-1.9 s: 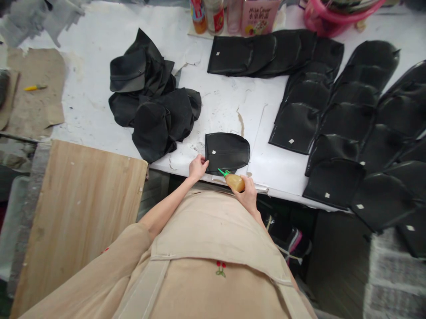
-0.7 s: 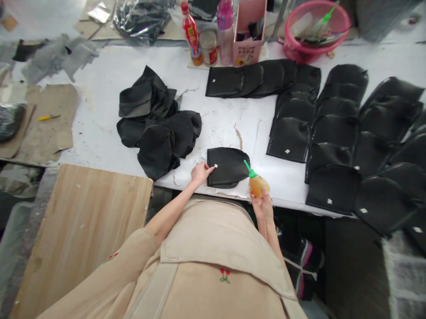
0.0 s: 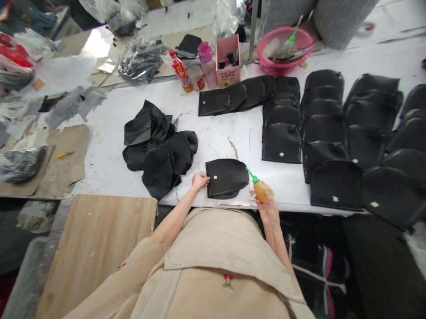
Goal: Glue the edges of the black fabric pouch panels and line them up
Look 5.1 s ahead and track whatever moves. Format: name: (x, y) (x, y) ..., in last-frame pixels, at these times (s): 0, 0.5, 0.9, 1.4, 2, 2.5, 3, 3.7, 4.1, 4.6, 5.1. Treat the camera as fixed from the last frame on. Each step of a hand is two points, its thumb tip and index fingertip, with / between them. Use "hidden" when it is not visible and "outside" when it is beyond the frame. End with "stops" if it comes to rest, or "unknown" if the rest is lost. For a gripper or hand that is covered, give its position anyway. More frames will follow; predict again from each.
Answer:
glue bottle with green nozzle: (262, 191) (272, 190) (274, 190) (280, 199) (319, 225) (320, 237) (317, 233) (307, 219) (285, 200) (257, 187) (259, 196)
black fabric pouch panel: (226, 177) (222, 169) (218, 174) (220, 177) (278, 155) (284, 153) (283, 157) stops
black fabric pouch panel: (180, 152) (180, 152) (180, 152) (180, 152) (180, 152) (180, 152) (180, 152) (180, 152) (180, 152) (178, 150) (217, 177)
left hand: (211, 178)/(209, 181) (210, 172)/(206, 175) (205, 179)/(200, 178) (211, 182)/(210, 175) (269, 163)/(269, 154) (280, 166)/(278, 159) (281, 171)/(278, 165) (287, 191)/(284, 191) (225, 178)/(228, 176) (189, 159)/(191, 160) (225, 193)/(224, 192)
right hand: (266, 191)/(263, 188) (277, 191)/(274, 188) (279, 193)/(276, 190) (286, 202)/(281, 199) (327, 231)/(321, 225) (327, 241)/(321, 237) (324, 237)/(317, 233) (314, 223)/(309, 219) (289, 202)/(286, 197) (260, 188)/(260, 185) (262, 197)/(261, 194)

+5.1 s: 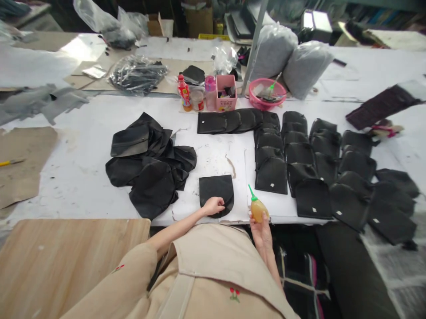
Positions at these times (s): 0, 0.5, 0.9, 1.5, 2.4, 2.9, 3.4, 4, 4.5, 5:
glue bottle with green nozzle: (258, 210) (263, 214) (262, 213) (262, 214) (275, 218) (259, 203) (254, 195) (251, 188) stops
black fabric pouch panel: (216, 193) (215, 179) (215, 181) (214, 180) (223, 197) (220, 194) stops
left hand: (225, 209)/(224, 208) (216, 149)/(217, 145) (219, 189)/(221, 188) (218, 176)/(218, 176) (236, 182)/(229, 180) (231, 191)/(229, 181) (234, 213)/(233, 190) unknown
right hand: (262, 211)/(259, 209) (267, 215)/(264, 212) (267, 214)/(264, 212) (266, 216)/(264, 214) (279, 220)/(276, 217) (262, 204)/(263, 203) (253, 195)/(259, 195) (249, 188)/(255, 185) stops

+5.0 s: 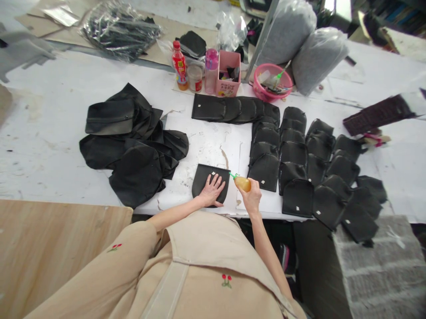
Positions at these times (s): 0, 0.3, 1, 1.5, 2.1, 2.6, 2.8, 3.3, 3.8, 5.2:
glue bottle with green nozzle: (242, 183) (242, 184) (241, 194) (241, 201) (239, 210) (240, 213) (239, 216) (237, 220) (238, 222) hidden
right hand: (239, 182)/(245, 179) (239, 183)/(245, 180) (238, 195)/(244, 190) (237, 201)/(244, 197) (236, 210)/(243, 206) (236, 214)/(243, 209) (235, 217)/(242, 212) (234, 221)/(241, 216) (235, 223)/(242, 218) unknown

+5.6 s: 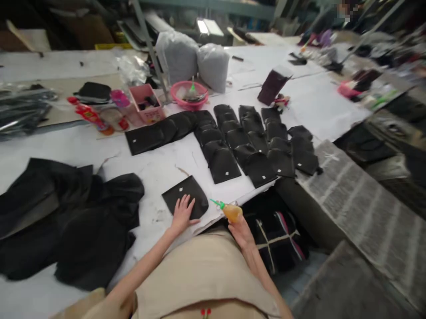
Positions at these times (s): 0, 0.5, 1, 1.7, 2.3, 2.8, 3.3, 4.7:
glue bottle with green nozzle: (231, 212) (229, 216) (227, 217) (225, 220) (224, 219) (224, 218) (223, 215) (220, 218)
left hand: (196, 219)/(194, 200) (200, 213)/(196, 198) (204, 212)/(199, 198) (202, 212)/(200, 198) (202, 212)/(199, 198) (201, 213)/(199, 198) (202, 208)/(198, 194) (190, 219)/(191, 205)
right hand: (238, 214)/(236, 213) (233, 219)/(232, 214) (227, 224)/(233, 213) (223, 226)/(227, 214) (222, 226)/(227, 214) (222, 225)/(227, 213) (221, 220)/(226, 209) (218, 224)/(223, 212)

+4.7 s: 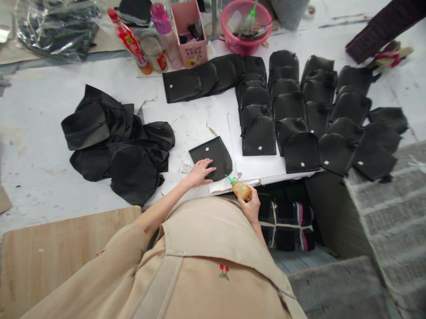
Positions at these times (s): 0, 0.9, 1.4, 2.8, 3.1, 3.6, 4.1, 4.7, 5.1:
left hand: (212, 180)/(216, 169) (216, 176)/(218, 166) (216, 174)/(218, 166) (213, 174)/(218, 166) (218, 172)/(220, 164) (223, 171)/(223, 162) stops
right hand: (238, 194)/(246, 185) (237, 193)/(245, 184) (234, 195)/(241, 186) (235, 195)/(243, 185) (247, 192)/(251, 187) (239, 194)/(247, 185) (239, 194)/(245, 184) (240, 192)/(247, 183) (236, 193)/(244, 184)

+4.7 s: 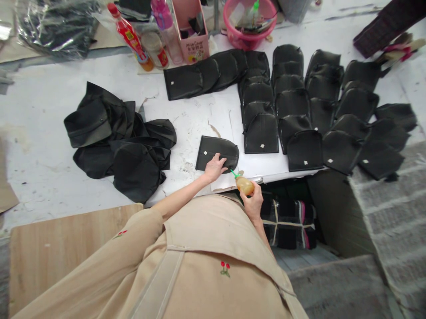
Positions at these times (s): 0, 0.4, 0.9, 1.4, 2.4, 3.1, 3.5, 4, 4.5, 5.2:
glue bottle with green nozzle: (244, 185) (241, 187) (234, 188) (226, 186) (215, 184) (239, 184) (260, 184) (268, 177) (272, 172) (270, 171)
black fabric pouch panel: (218, 154) (218, 154) (218, 155) (219, 154) (220, 155) (219, 157) (212, 139) (232, 84) (236, 84) (232, 91)
left hand: (226, 169)/(225, 160) (224, 169)/(225, 160) (221, 166)/(223, 160) (199, 160)/(198, 157) (200, 162)/(200, 160) (203, 160)/(198, 160) (199, 139)/(194, 138) (221, 86)/(219, 85) (223, 86)/(224, 86) (220, 98)/(216, 97)
right hand: (241, 190)/(249, 181) (237, 192)/(245, 183) (230, 192)/(239, 184) (222, 192)/(231, 183) (212, 188)/(221, 180) (243, 187)/(240, 184) (263, 187)/(260, 183) (272, 179)/(269, 177) (275, 174)/(271, 173) (275, 172)/(275, 169)

